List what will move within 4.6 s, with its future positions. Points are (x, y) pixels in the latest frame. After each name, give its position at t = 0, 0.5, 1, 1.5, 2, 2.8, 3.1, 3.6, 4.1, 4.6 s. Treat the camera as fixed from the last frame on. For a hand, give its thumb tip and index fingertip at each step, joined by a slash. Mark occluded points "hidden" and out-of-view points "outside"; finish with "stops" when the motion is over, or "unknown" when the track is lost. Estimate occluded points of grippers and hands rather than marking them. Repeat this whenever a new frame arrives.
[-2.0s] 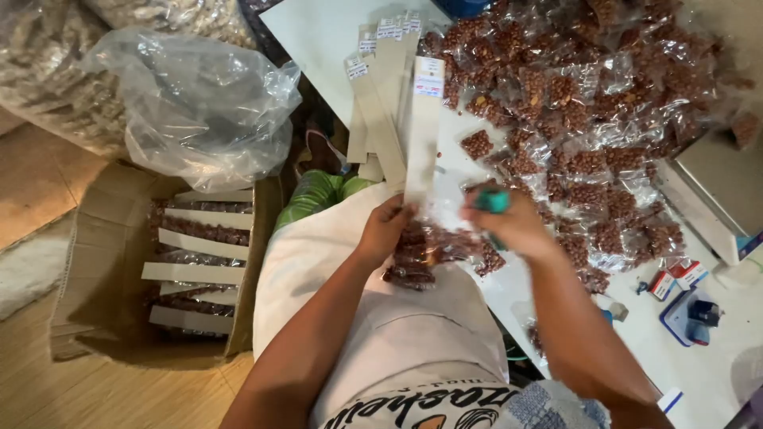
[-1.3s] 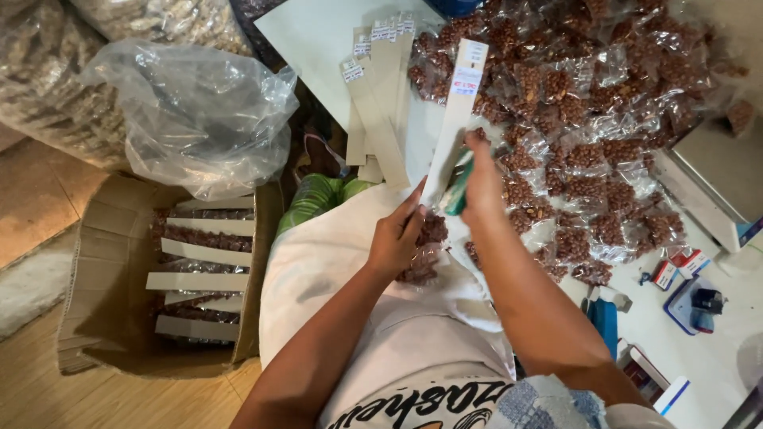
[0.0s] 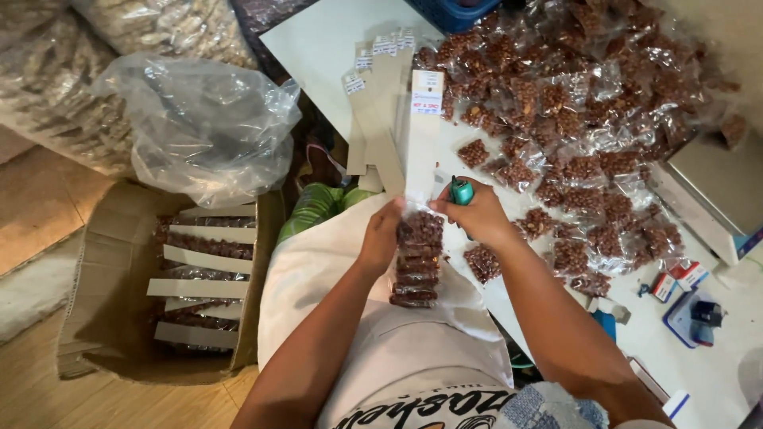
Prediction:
green stapler: (461, 192) (450, 188) (550, 144) (502, 184) (467, 172) (508, 188) (501, 198) (465, 179) (449, 166) (500, 152)
labelled cardboard strip for peanut packets: (420, 188) (434, 176) (403, 205) (413, 192) (423, 187) (391, 190) (394, 202) (425, 191) (431, 178) (398, 201)
small peanut packet: hidden hidden (480, 199) (462, 206) (427, 218) (402, 207) hidden hidden hidden hidden
small peanut packet: hidden hidden hidden hidden hidden (482, 200) (468, 199) (427, 217) (436, 209) (405, 205)
left hand: (404, 200)/(414, 198) (416, 210)/(418, 185) (403, 205)/(392, 204) (418, 203)/(409, 191) (411, 200)/(416, 191) (386, 183)/(389, 191) (394, 195)/(390, 204) (420, 186)/(424, 181) (417, 189)/(422, 161) (391, 184)/(391, 194)
right hand: (435, 206)/(443, 202) (453, 133)/(451, 152) (530, 142)/(541, 146) (486, 207)/(478, 193) (440, 185)/(443, 178) (479, 210)/(504, 206) (479, 214)/(493, 204) (433, 194)/(446, 184) (463, 104)/(452, 127) (480, 161)/(498, 157)

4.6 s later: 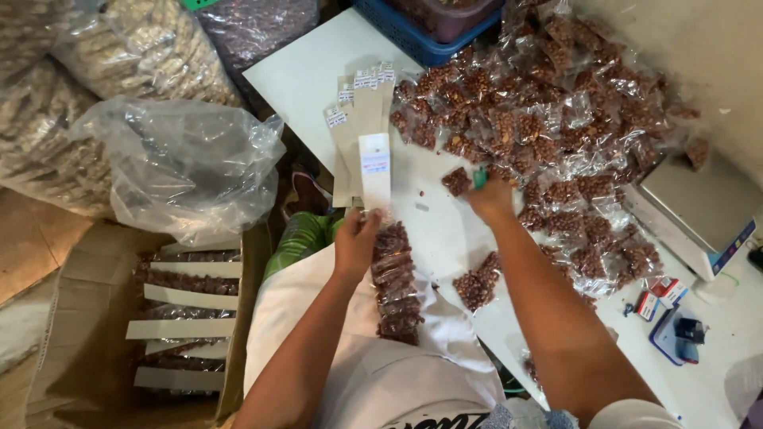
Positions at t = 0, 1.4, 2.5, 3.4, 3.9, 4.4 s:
green stapler: (480, 179) (416, 188) (442, 179) (466, 175) hidden hidden
labelled cardboard strip for peanut packets: (384, 232) (405, 224) (400, 230) (422, 219) (153, 252) (196, 266)
small peanut packet: (457, 181) (408, 235) hidden hidden hidden hidden
small peanut packet: hidden (485, 210) (398, 215) (235, 280) (18, 367) hidden
left hand: (375, 216)/(377, 225) (395, 218)/(401, 182) (384, 187)/(392, 191) (408, 231)/(403, 224) (59, 297)/(51, 307) (312, 256)/(314, 246)
right hand: (462, 189)/(479, 184) (444, 146)/(429, 145) (418, 191)/(422, 183) (486, 142)/(475, 132) unknown

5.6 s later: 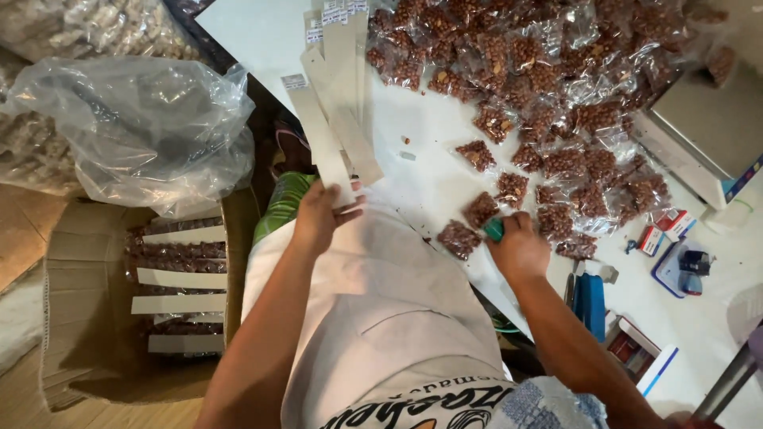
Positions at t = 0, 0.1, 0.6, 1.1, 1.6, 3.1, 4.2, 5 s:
green stapler: (494, 229) (494, 223) (450, 203) (447, 190) (423, 186) (443, 181) (496, 206) (446, 178)
labelled cardboard strip for peanut packets: (320, 141) (329, 137) (412, 117) (382, 101) (374, 93) (384, 103) (381, 168) (406, 102)
small peanut packet: (480, 210) (478, 202) (404, 245) (405, 234) (402, 225) hidden hidden hidden
small peanut packet: (459, 240) (459, 240) (459, 240) (459, 240) (459, 240) (404, 230) (392, 238) hidden
small peanut packet: (511, 189) (511, 189) (511, 189) (511, 189) (511, 189) (511, 189) hidden (410, 222)
left hand: (337, 185)/(341, 178) (348, 188)/(352, 184) (403, 207)/(405, 202) (397, 202)/(398, 194) (394, 204)/(392, 186) (389, 207)/(394, 189) (380, 205)/(376, 198) (401, 212)/(406, 195)
right hand: (488, 239)/(504, 221) (489, 229)/(500, 213) (430, 224)/(430, 213) (421, 211)/(424, 196) (430, 135)/(421, 156) (411, 201)/(419, 190) (487, 216)/(508, 194) (420, 198)/(428, 189)

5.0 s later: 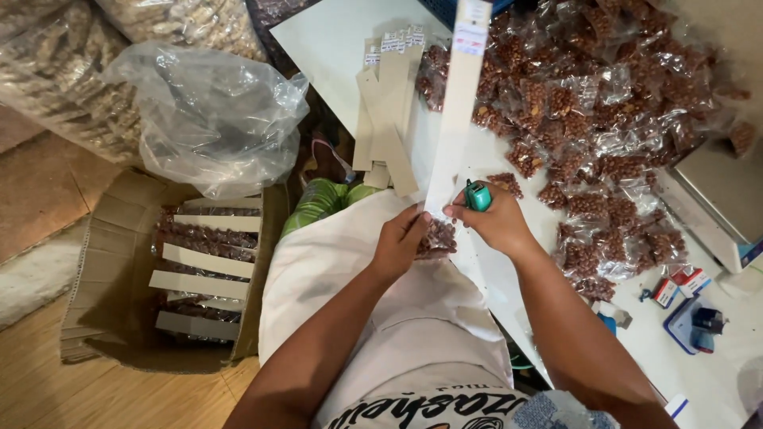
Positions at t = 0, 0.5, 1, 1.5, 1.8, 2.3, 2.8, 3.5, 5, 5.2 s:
green stapler: (478, 197) (458, 191) (514, 184) (509, 215) (497, 205) (472, 203) (473, 190) (539, 229) (469, 197) (483, 203)
labelled cardboard strip for peanut packets: (454, 122) (479, 117) (424, 203) (407, 188) (405, 156) (425, 156) (435, 144) (450, 188) (497, 171) (468, 175)
small peanut packet: (438, 234) (442, 230) (425, 250) hidden hidden hidden hidden hidden hidden hidden
small peanut packet: (505, 185) (505, 185) (498, 181) (482, 202) (481, 222) (437, 242) (432, 225) (446, 252) hidden hidden
left hand: (435, 219)/(440, 205) (432, 219)/(438, 187) (423, 223)/(409, 222) (411, 211)/(401, 208) (404, 213)/(401, 200) (407, 198)/(416, 197) (417, 208)/(419, 194) (443, 227)/(435, 214) (450, 221)/(457, 190) (441, 232)/(442, 210)
right hand: (451, 211)/(459, 204) (477, 143)/(458, 163) (485, 199)/(516, 189) (502, 227)/(510, 202) (485, 226)/(485, 217) (439, 214)/(446, 205) (448, 184)/(457, 186) (528, 215)/(522, 214) (498, 158)/(470, 177) (504, 167)/(488, 189)

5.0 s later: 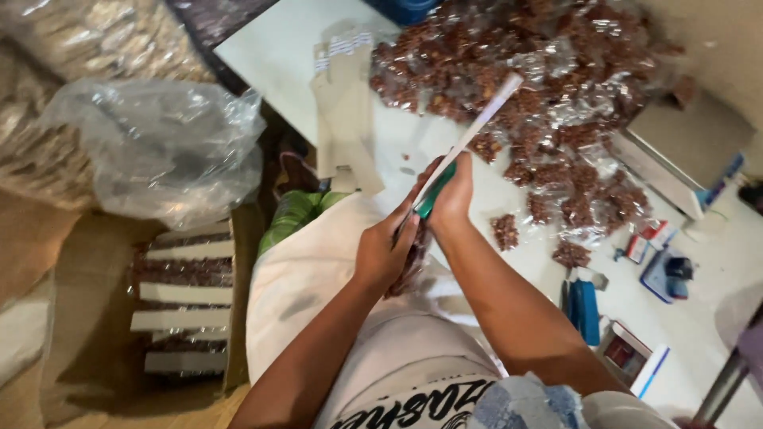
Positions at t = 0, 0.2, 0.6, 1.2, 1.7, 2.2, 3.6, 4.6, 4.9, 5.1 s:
green stapler: (434, 189) (448, 194) (533, 226) (436, 183) (421, 175) (541, 206) (423, 167) (512, 203) (499, 204) (496, 197)
labelled cardboard strip for peanut packets: (453, 161) (429, 168) (390, 186) (393, 175) (412, 168) (349, 174) (406, 169) (375, 195) (382, 195) (383, 197)
small peanut packet: (505, 231) (505, 231) (493, 228) (402, 223) (408, 226) (370, 209) hidden hidden hidden hidden
small peanut packet: hidden hidden hidden hidden hidden hidden hidden (496, 185) (496, 185) (480, 190)
left hand: (415, 218)/(418, 185) (411, 229)/(410, 206) (405, 209)/(393, 206) (387, 199)/(393, 197) (395, 204)/(396, 177) (360, 180)/(356, 185) (392, 193)/(395, 166) (383, 187)/(378, 186) (393, 198)/(386, 192) (389, 200)/(383, 187)
right hand: (456, 148)/(432, 170) (463, 155)/(452, 179) (512, 237)/(519, 238) (409, 197)/(419, 194) (436, 124)/(421, 145) (534, 223)/(554, 209) (442, 115)/(431, 118) (494, 216)/(506, 205) (486, 213)/(500, 205) (478, 207)/(493, 195)

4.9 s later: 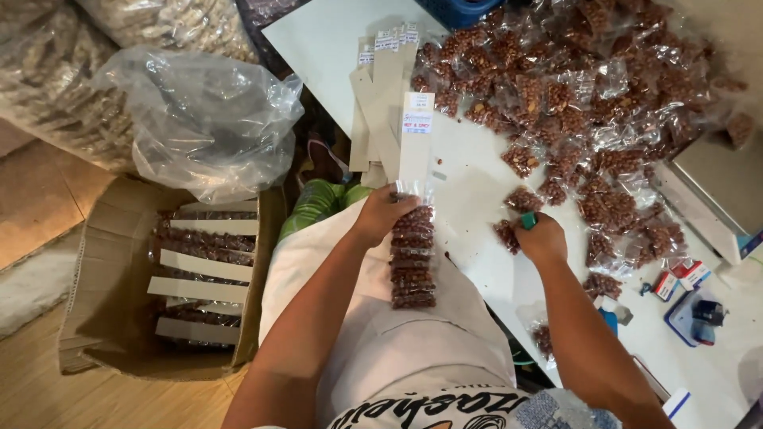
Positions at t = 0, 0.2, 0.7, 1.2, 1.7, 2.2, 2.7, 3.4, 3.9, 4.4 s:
green stapler: (527, 220) (526, 214) (480, 177) (470, 173) (556, 217) (497, 200) (502, 163) (549, 179) (548, 225) (489, 159)
labelled cardboard strip for peanut packets: (414, 197) (414, 199) (430, 193) (448, 200) (403, 194) (428, 199) (436, 199) (415, 203) (411, 202) (430, 208)
small peanut packet: (522, 200) (511, 204) (431, 211) (449, 222) (411, 207) hidden hidden hidden hidden hidden
small peanut packet: (507, 236) (507, 236) (507, 236) (507, 236) (507, 236) (438, 229) (444, 206) (425, 203) hidden hidden
small peanut packet: hidden hidden hidden hidden (559, 191) (559, 191) (559, 191) (556, 205) (555, 212) (435, 201)
left hand: (424, 202)/(417, 194) (420, 203)/(415, 189) (415, 178)/(432, 187) (442, 201)/(447, 173) (407, 176)/(402, 181) (430, 179)/(429, 167) (432, 182)/(434, 164) (421, 181)/(418, 186) (414, 170)/(404, 164) (420, 161)/(434, 162)
right hand: (513, 229)/(528, 222) (507, 221)/(524, 212) (448, 189)/(456, 185) (502, 133)/(481, 144) (524, 229)/(540, 232) (470, 209)/(472, 202) (477, 152)/(474, 158) (522, 174)/(534, 178) (547, 237)/(554, 228) (452, 170)/(461, 165)

